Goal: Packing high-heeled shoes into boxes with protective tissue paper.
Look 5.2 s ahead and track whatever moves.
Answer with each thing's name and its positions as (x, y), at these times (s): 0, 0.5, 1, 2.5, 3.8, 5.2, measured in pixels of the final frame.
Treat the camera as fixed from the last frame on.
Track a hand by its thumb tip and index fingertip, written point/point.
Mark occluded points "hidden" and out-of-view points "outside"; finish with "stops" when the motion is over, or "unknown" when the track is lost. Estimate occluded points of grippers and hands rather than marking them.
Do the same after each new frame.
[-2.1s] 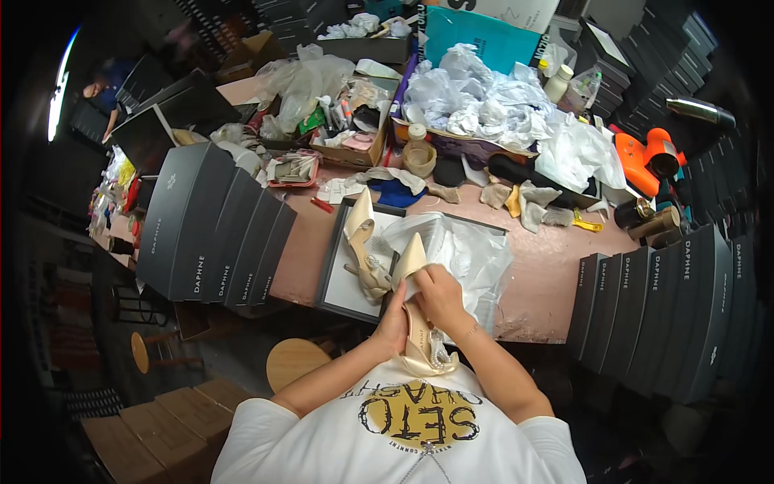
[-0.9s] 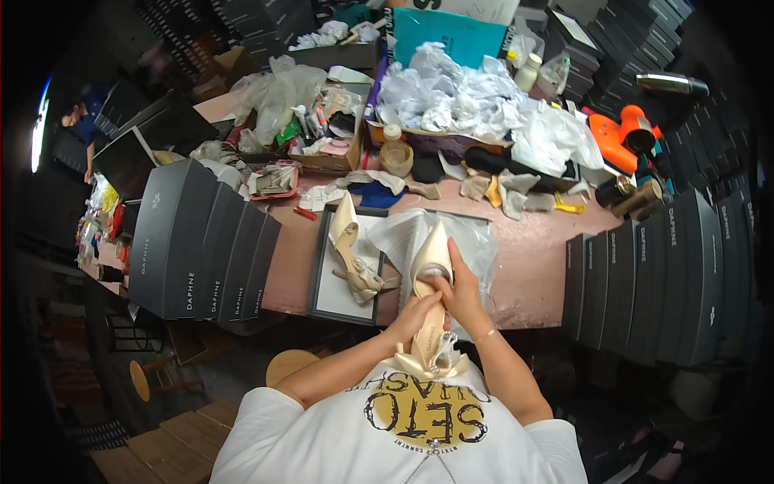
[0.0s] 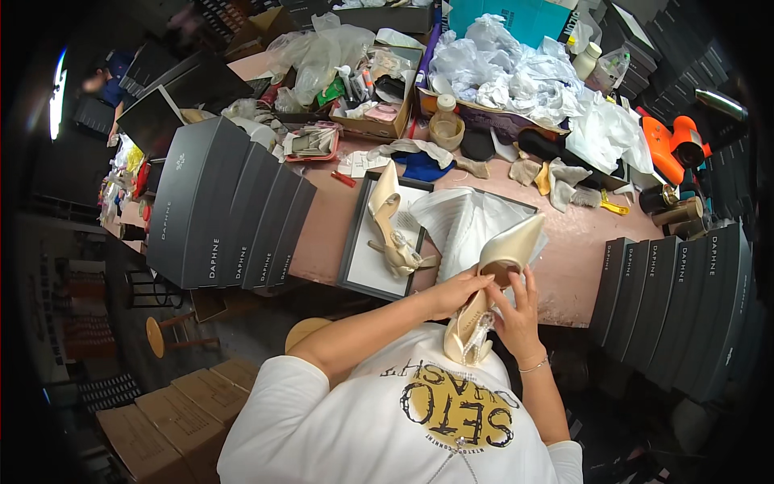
cream satin high-heeled shoe: (486, 290) (535, 289) (495, 279) (484, 282) (490, 249) (591, 306)
cream satin high-heeled shoe: (393, 224) (392, 223) (430, 291) (424, 311) (433, 251) (418, 234)
white tissue shoe bag: (474, 232) (474, 232) (474, 232) (474, 232) hidden (498, 265)
left hand: (490, 266)/(503, 272) (387, 237)/(405, 228) (425, 286)/(437, 277) (420, 316)/(416, 306) (431, 249)/(444, 250) (523, 223)/(521, 222)
right hand: (496, 305)/(489, 285) (507, 299)/(518, 283) (487, 309)/(476, 299) (460, 316)/(451, 310) (473, 289)/(471, 281) (614, 344)/(597, 318)

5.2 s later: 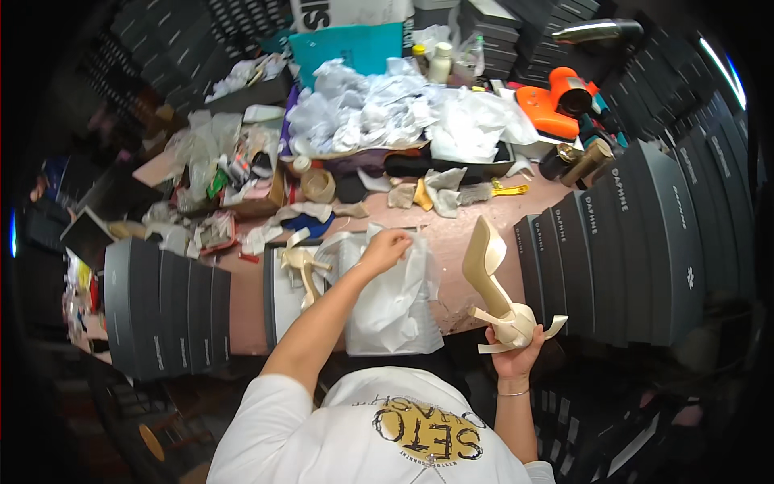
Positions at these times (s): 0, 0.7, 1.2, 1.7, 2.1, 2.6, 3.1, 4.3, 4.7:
cream satin high-heeled shoe: (501, 296) (455, 339) (409, 312) (465, 299) (471, 269) stops
cream satin high-heeled shoe: (304, 269) (304, 269) (304, 269) (304, 269) (304, 269) (304, 269) (304, 269) (279, 266) (290, 334)
white tissue shoe bag: (389, 294) (329, 210) (349, 263) (462, 276) (479, 258) stops
white tissue shoe bag: hidden (364, 314) (364, 314) (364, 314) (384, 300) (321, 348) (266, 359) (249, 378) (308, 377)
left hand: (404, 246)/(404, 245) (337, 267)/(333, 265) (347, 321)/(357, 292) (450, 375)/(488, 357) (374, 266)/(372, 257) (327, 325)/(313, 303) (267, 352)/(272, 342) (293, 390)/(292, 381) (300, 346)/(321, 333)
right hand: (540, 323)/(512, 304) (532, 345)/(484, 343) (433, 308)/(413, 293) (450, 312)/(458, 297) (448, 330)/(447, 307) (342, 340)/(349, 335) (289, 334)/(296, 343) (290, 280)/(274, 251) (304, 344)/(323, 297)

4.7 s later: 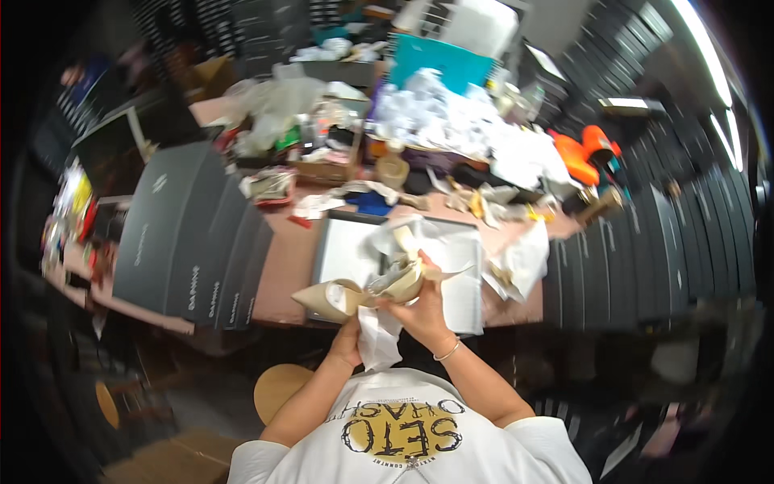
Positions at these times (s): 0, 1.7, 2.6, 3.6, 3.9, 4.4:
cream satin high-heeled shoe: (369, 290) (514, 439) (526, 417) (447, 325) (444, 276) hidden
white tissue shoe bag: (379, 338) (512, 413) (567, 415) (451, 287) (449, 259) (467, 259)
dark gray shoebox base: (445, 276) (445, 276) (445, 276) (445, 276) (445, 276) (418, 288)
left hand: (360, 310)/(378, 303) (455, 402)/(468, 394) (529, 400)/(545, 387) (413, 300)/(429, 300) (449, 305)/(442, 290) (385, 311)/(387, 319)
right hand: (382, 303)/(420, 255) (510, 436)/(485, 412) (548, 403)/(522, 389) (449, 346)/(455, 313) (499, 319)/(504, 294) (453, 293)/(447, 283)

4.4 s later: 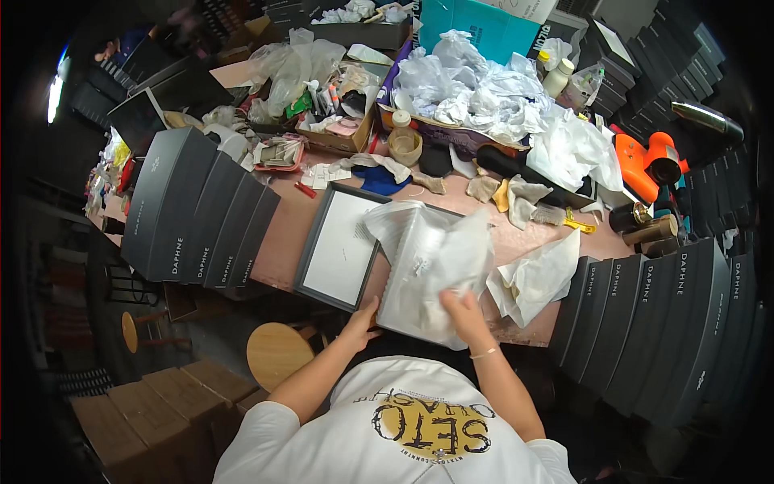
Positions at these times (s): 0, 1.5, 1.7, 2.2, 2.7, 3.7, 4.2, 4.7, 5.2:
white tissue shoe bag: (535, 278) (553, 277) (553, 271) (585, 274) (323, 249) (430, 268) hidden hidden hidden
white tissue shoe bag: (450, 276) (445, 295) (445, 295) hidden hidden hidden hidden hidden hidden
dark gray shoebox lid: (341, 247) (341, 247) (341, 247) (341, 247) (341, 247) (341, 247) (358, 220) (428, 273) (410, 273)
dark gray shoebox base: (426, 278) (420, 276) (420, 276) (420, 276) (420, 276) (420, 276) (420, 276) (422, 280) (403, 278)
white ribbed foam sheet: (411, 248) (456, 269) (453, 270) (462, 268) (462, 268) (480, 272) (425, 269) hidden hidden
left hand: (378, 297)/(383, 304) (429, 293)/(419, 262) (428, 290)/(426, 269) (493, 273)/(496, 259) (337, 279)/(346, 256) (411, 275)/(399, 246) (353, 302)/(358, 285) (384, 309)/(381, 293) (367, 284)/(381, 281)
right hand: (446, 300)/(446, 286) (526, 270)/(541, 248) (517, 281)/(519, 268) (607, 263)/(599, 257) (402, 352)/(384, 338) (494, 304)/(507, 288) (424, 297)/(427, 270) (455, 298)/(463, 285) (434, 309)/(453, 292)

